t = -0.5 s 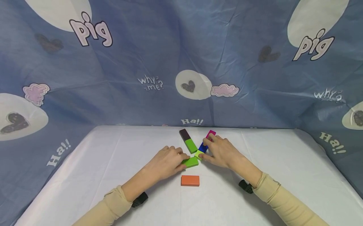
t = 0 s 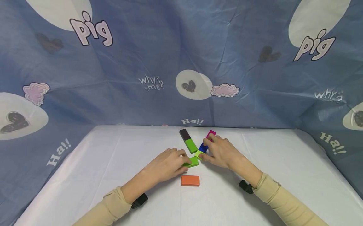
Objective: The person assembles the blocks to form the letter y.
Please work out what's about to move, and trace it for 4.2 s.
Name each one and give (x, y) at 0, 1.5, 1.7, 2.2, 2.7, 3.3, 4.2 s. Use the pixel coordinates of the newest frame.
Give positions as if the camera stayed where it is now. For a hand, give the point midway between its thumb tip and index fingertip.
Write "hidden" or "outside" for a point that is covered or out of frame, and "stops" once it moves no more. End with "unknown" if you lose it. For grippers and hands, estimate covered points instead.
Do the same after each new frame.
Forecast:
left hand: (185, 167) (190, 170) (190, 169) (190, 168) (188, 181) (187, 184) (183, 182)

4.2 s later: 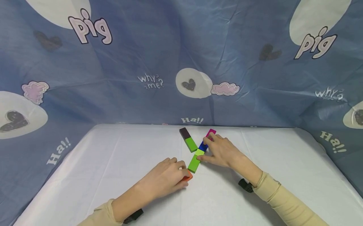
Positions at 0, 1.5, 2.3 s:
left hand: (182, 181) (186, 185) (188, 174)

